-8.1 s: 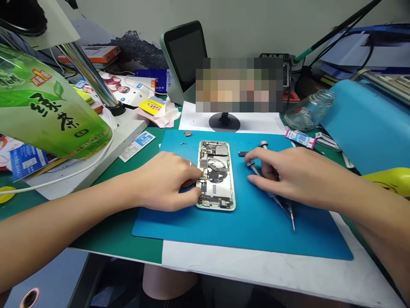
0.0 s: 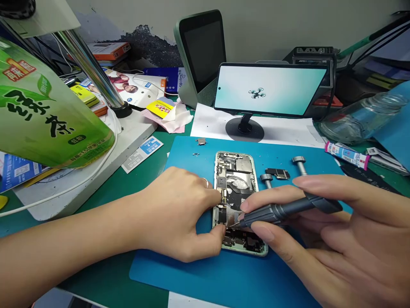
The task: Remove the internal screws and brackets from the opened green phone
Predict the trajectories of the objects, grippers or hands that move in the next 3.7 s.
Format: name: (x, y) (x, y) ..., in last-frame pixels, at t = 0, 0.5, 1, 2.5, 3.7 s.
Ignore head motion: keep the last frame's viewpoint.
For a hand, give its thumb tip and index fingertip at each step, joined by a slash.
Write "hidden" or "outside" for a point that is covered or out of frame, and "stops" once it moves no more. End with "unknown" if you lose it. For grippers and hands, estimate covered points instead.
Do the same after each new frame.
dark gray ribbed precision screwdriver: (282, 211) (285, 202) (288, 193) (293, 177) (289, 178)
left hand: (220, 227)/(199, 217) (218, 224)/(198, 217) (220, 222)/(196, 217) (236, 208)/(237, 210) (235, 208)/(228, 217)

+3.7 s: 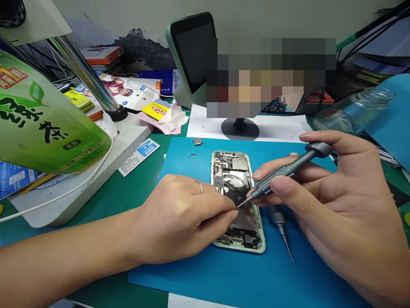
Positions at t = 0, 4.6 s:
dark gray ribbed precision screwdriver: (282, 175) (255, 247)
left hand: (231, 206)/(225, 216) (221, 222)/(238, 179)

